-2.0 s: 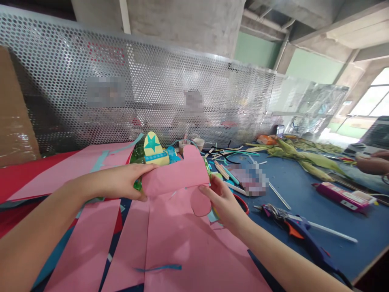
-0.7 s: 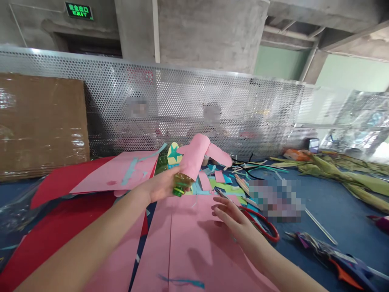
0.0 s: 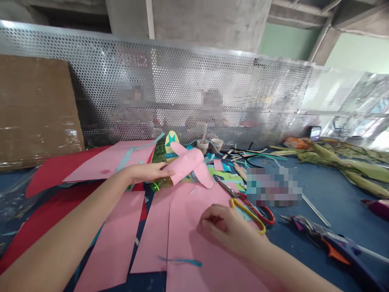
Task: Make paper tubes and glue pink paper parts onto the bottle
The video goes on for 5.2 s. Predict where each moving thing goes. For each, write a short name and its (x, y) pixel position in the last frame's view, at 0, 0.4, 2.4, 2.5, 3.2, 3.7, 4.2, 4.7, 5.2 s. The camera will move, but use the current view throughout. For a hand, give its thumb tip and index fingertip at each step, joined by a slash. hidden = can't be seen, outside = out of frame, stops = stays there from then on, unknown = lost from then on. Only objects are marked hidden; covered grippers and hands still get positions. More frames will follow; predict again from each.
small rectangular pink paper piece: (114, 239) (114, 239) (112, 243) (113, 249) (222, 242) (207, 226) (195, 193) (197, 203) (199, 209)
left hand: (177, 175)/(175, 171) (179, 160)/(180, 159) (139, 204)/(136, 196) (129, 213)/(133, 203) (197, 209)/(192, 194) (192, 186)/(190, 197) (170, 174)/(181, 188) (191, 196)/(187, 193) (186, 193)/(182, 190)
right hand: (206, 223)/(201, 227) (200, 238)/(196, 246) (204, 252)/(204, 264) (207, 253)/(206, 265) (216, 203)/(212, 197) (219, 216)/(214, 208) (218, 205)/(212, 199) (215, 210)/(211, 206) (213, 212)/(210, 207)

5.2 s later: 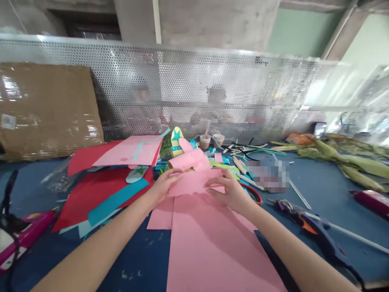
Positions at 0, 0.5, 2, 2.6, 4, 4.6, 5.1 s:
small rectangular pink paper piece: (194, 182) (199, 183) (199, 184) (198, 194) (193, 179) stops
left hand: (187, 175)/(184, 174) (184, 170)/(187, 176) (186, 174)/(184, 179) (182, 170)/(183, 170) (198, 183)/(197, 176) (194, 178)/(194, 174) (194, 177)/(194, 172)
right hand: (208, 191)/(206, 188) (211, 182)/(214, 184) (213, 179)/(215, 184) (207, 193)/(211, 194) (208, 186)/(210, 188) stops

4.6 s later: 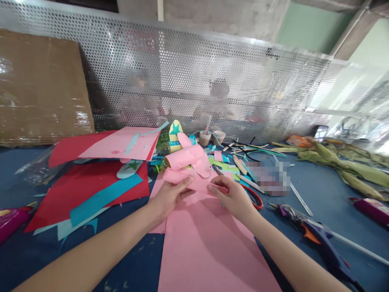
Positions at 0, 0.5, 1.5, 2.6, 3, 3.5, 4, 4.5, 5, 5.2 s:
right hand: (210, 186)/(212, 190) (210, 187)/(212, 190) (212, 185)/(212, 188) (215, 181)/(215, 185) (212, 182)/(215, 187) (212, 182)/(215, 187) (214, 179)/(218, 176) (214, 178)/(217, 180) stops

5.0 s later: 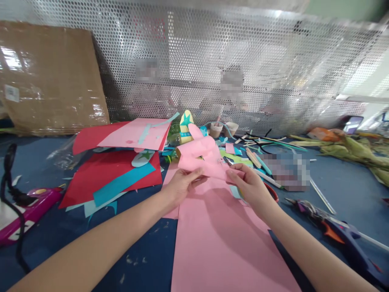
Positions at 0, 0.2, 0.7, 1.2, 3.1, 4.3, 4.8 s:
plastic bottle wrapped in pink paper with wings: (194, 148) (194, 148) (194, 148) (194, 148) (197, 149) (208, 155) (208, 155)
small rectangular pink paper piece: (207, 168) (207, 168) (208, 169) (209, 169) (210, 170) (199, 189) (204, 186)
left hand: (207, 169)/(203, 167) (206, 168)/(203, 165) (203, 164)/(200, 166) (203, 164)/(201, 165) (180, 167)/(178, 157) (195, 159)/(208, 175) (204, 190)/(207, 177)
right hand: (227, 169)/(229, 173) (226, 170)/(228, 173) (226, 173)/(228, 173) (227, 170)/(230, 170) (224, 174)/(224, 175) (218, 185)/(212, 179) (219, 187)/(212, 181)

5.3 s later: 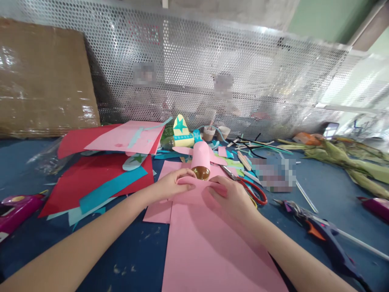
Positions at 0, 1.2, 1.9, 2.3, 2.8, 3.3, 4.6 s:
small rectangular pink paper piece: (196, 191) (235, 150) (238, 154) (237, 156) (255, 151) (202, 171) (198, 189)
left hand: (196, 187)/(196, 180) (182, 181)/(185, 182) (168, 167)/(171, 171) (168, 166)/(171, 167) (166, 163)/(164, 153) (170, 158)/(171, 158) (183, 177)/(183, 187)
right hand: (212, 189)/(207, 187) (244, 164)/(252, 165) (246, 162)/(254, 160) (244, 164)/(252, 159) (257, 160)/(268, 156) (228, 169)/(227, 167) (224, 167)/(220, 174)

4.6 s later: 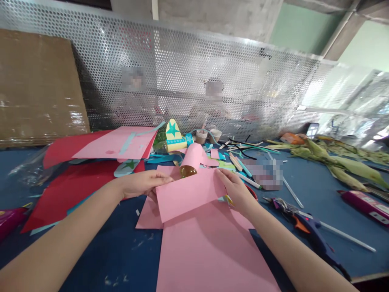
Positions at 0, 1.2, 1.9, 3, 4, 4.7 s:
small rectangular pink paper piece: (190, 193) (194, 193) (194, 174) (179, 166) (181, 173) (185, 180)
left hand: (176, 181)/(176, 192) (168, 186)/(177, 192) (186, 186)/(191, 175) (190, 178)/(193, 178) (190, 183)/(192, 177) (153, 165)/(156, 170)
right hand: (215, 170)/(212, 177) (218, 168)/(219, 178) (231, 157)/(214, 172) (197, 191)/(202, 198) (197, 195)/(195, 179) (207, 186)/(206, 190)

